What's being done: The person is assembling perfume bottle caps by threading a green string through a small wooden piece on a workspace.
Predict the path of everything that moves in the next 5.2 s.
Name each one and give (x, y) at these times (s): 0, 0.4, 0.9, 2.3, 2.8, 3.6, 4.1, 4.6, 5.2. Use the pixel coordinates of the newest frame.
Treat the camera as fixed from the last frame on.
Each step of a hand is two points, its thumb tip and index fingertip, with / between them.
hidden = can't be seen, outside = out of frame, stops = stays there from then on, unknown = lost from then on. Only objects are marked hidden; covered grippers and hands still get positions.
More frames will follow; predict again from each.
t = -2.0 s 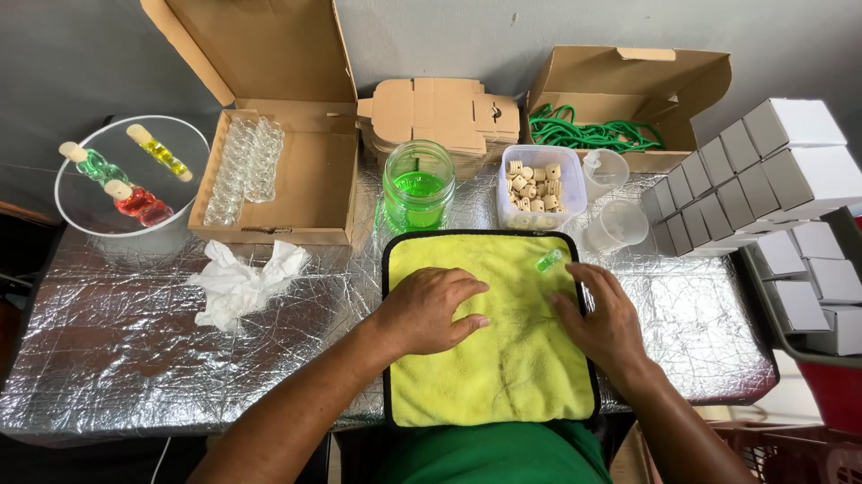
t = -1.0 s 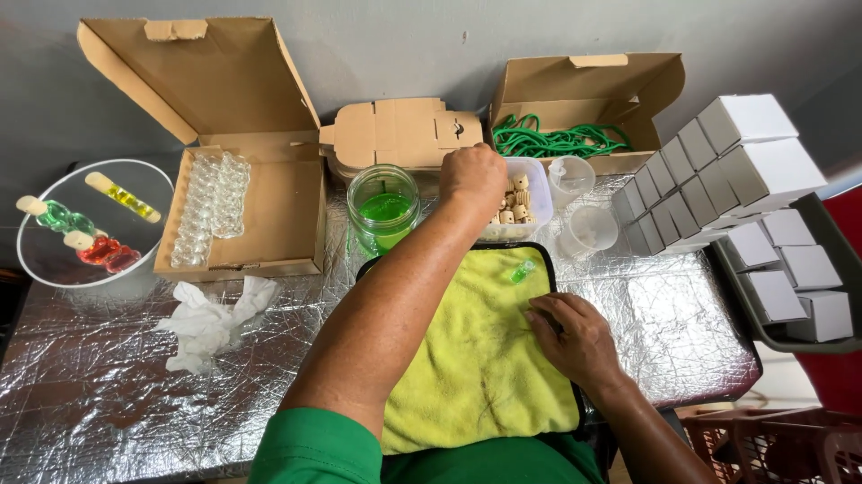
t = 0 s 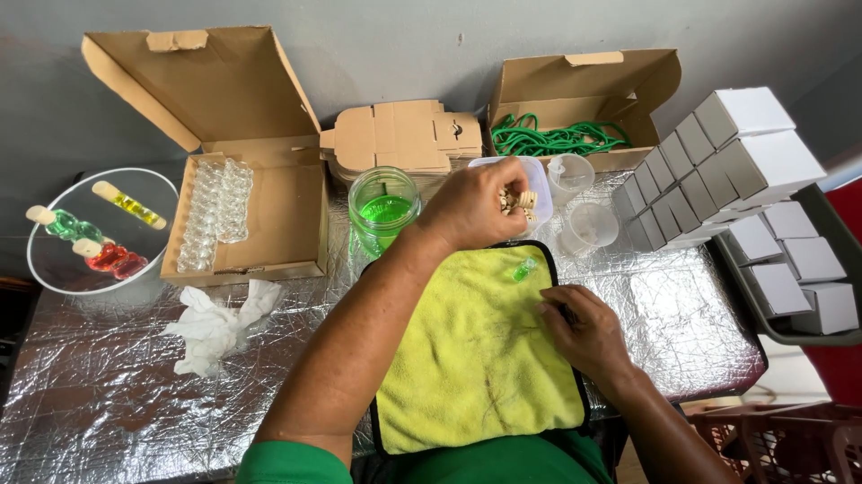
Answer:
wooden bottle cap: (527, 200) (522, 214) (510, 222) (507, 282) (511, 277) (517, 268) (499, 251) stops
green string: hidden hidden hidden hidden (574, 79) (559, 346) stops
left hand: (520, 213)/(517, 194) (513, 220)/(529, 201) (509, 229)/(512, 215) (512, 294)/(513, 279) (512, 293)/(511, 279) (513, 273)/(516, 255) (493, 249)/(507, 240) (499, 250)/(509, 236) (495, 249)/(513, 228)
right hand: (544, 306)/(541, 294) (550, 245)/(553, 215) (517, 230)/(509, 205) (534, 137)/(542, 138) (611, 41)/(616, 29) (573, 295)/(565, 293) (548, 269)/(535, 265) (523, 267)/(519, 240) (525, 257)/(526, 255)

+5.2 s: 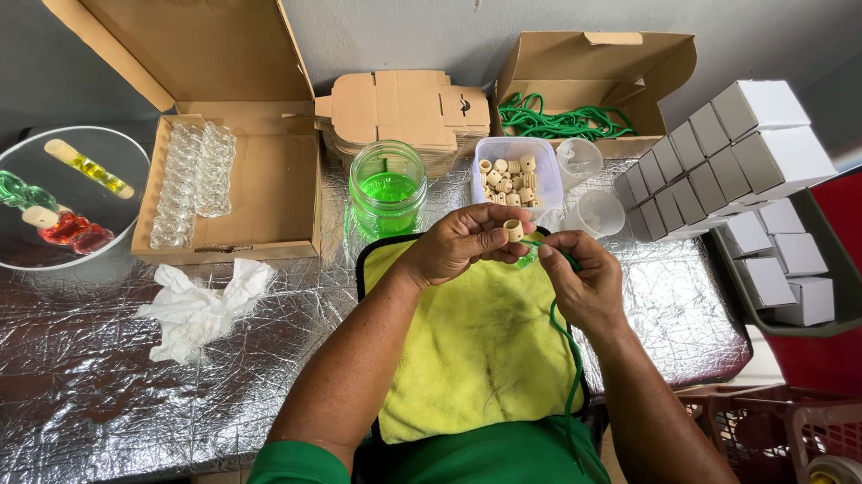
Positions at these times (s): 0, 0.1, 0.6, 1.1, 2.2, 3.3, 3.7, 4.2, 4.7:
wooden bottle cap: (513, 231) (513, 229) (516, 229) (516, 231) (520, 237) (530, 240) (529, 237) (532, 232) (529, 197)
green string: (567, 336) (568, 337) (570, 341) (575, 353) (577, 362) (578, 360) (579, 360) (570, 333) (544, 312)
left hand: (507, 234)/(525, 213) (507, 232)/(526, 211) (511, 234)/(528, 211) (513, 238)/(529, 214) (517, 247)/(523, 224) (519, 237)/(525, 229) (519, 227)/(522, 225) (520, 222)/(520, 227) (511, 194)/(512, 193)
right hand: (537, 244)/(538, 241) (537, 243)/(539, 239) (542, 244)/(546, 244) (538, 246)/(542, 250) (532, 242)/(535, 244) (533, 249)/(538, 238) (533, 247)/(539, 236) (535, 240)/(540, 228) (515, 206)/(519, 176)

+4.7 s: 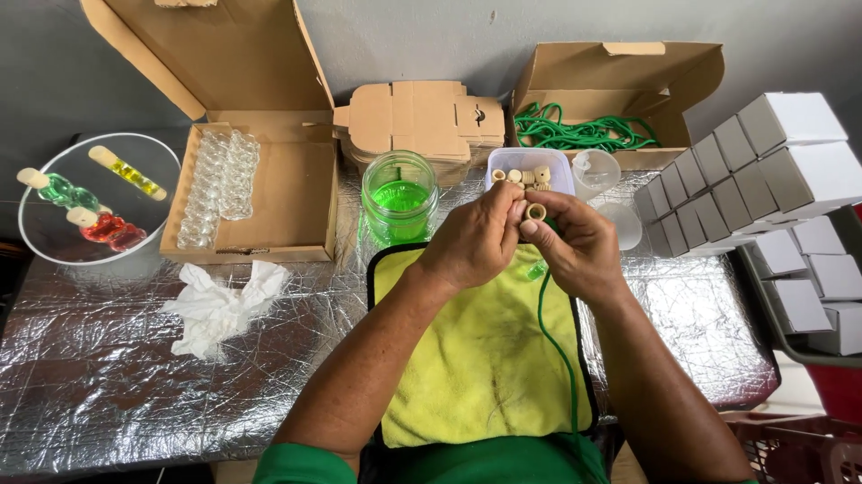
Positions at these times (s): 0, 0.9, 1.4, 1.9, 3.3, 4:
wooden bottle cap: (536, 212) (533, 221) (498, 298) (483, 285) stops
green string: (547, 329) (534, 326) (571, 391) (548, 343) (536, 340) (535, 340)
left hand: (517, 209)/(520, 208) (516, 211)/(508, 222) (481, 287)/(473, 296) (467, 279)/(461, 293) stops
right hand: (521, 221)/(527, 191) (519, 233)/(521, 199) (494, 305)/(492, 287) (541, 276)/(531, 253) (472, 209)/(496, 208) (481, 183)/(505, 212)

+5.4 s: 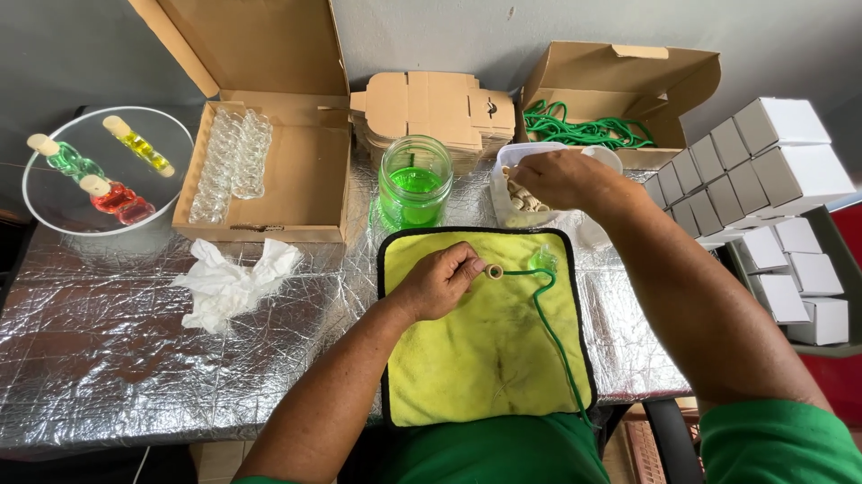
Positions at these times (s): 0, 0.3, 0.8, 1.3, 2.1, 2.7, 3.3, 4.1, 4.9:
left hand: (479, 261)/(471, 275) (479, 261)/(471, 275) (479, 261)/(471, 275) (479, 261)/(472, 276) (478, 262)/(472, 277) (479, 262)/(471, 277) (479, 266)/(470, 265) (516, 225)/(514, 208) (511, 222)/(515, 208)
right hand: (509, 172)/(516, 180) (491, 204)/(511, 204) (506, 236)/(513, 199) (493, 232)/(510, 213) (501, 152)/(514, 198) (526, 135)/(518, 164) (502, 183)/(529, 205) (550, 186)/(550, 186) (554, 196)/(543, 192)

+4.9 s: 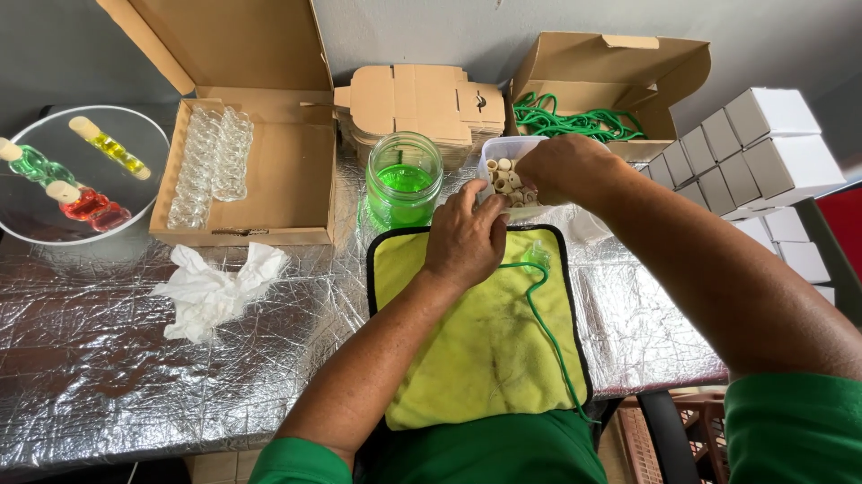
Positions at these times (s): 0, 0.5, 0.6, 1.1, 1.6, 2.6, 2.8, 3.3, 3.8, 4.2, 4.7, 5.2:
left hand: (503, 219)/(507, 204) (519, 186)/(519, 174) (517, 185)/(518, 175) (505, 205)/(503, 200) stops
right hand: (546, 190)/(535, 187) (536, 158)/(524, 143) (541, 146)/(535, 136) (529, 187)/(525, 185) (516, 182)/(515, 181) (530, 190)/(532, 186) (538, 203)/(530, 204) (537, 204)/(527, 211) (527, 204)/(523, 206) (521, 197)/(530, 201) (518, 206)/(522, 203) (511, 186)/(525, 184)

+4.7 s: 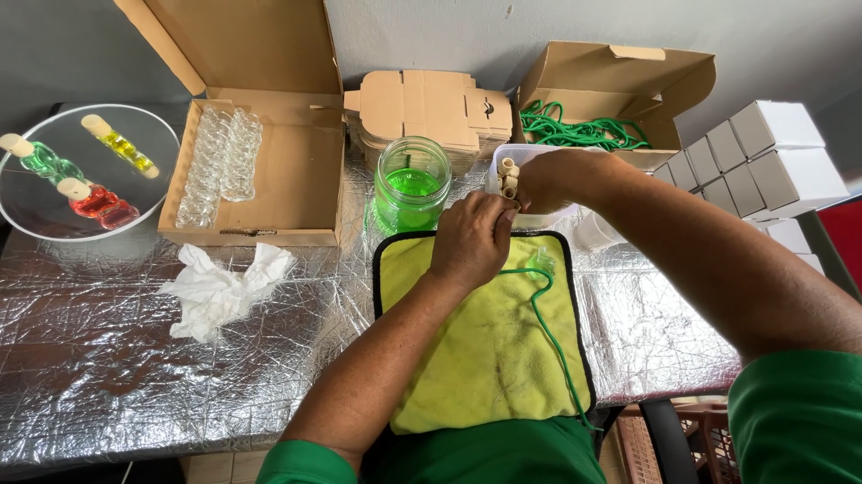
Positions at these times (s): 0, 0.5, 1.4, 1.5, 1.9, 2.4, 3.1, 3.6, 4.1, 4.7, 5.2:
small wooden beads: hidden hidden hidden hidden (502, 270) (501, 265) (495, 256) (502, 269) (512, 287) (525, 310) hidden
left hand: (511, 213)/(510, 206) (516, 211)/(514, 205) (512, 222)/(523, 223) (518, 236)/(530, 240) (522, 248)/(534, 253) (518, 242)/(530, 249) (500, 230)/(519, 238) (514, 243)/(532, 252) (546, 272)/(535, 294) (552, 322)/(535, 318) (534, 326)/(526, 318)
right hand: (524, 212)/(528, 209) (518, 192)/(531, 190) (543, 192)/(536, 187) (538, 194)/(536, 192) (522, 196)/(539, 189) (523, 189)/(535, 186) (510, 196)/(501, 193) (510, 194)/(512, 199) (513, 188)/(511, 207) (524, 242)/(540, 214) (540, 226)/(531, 205)

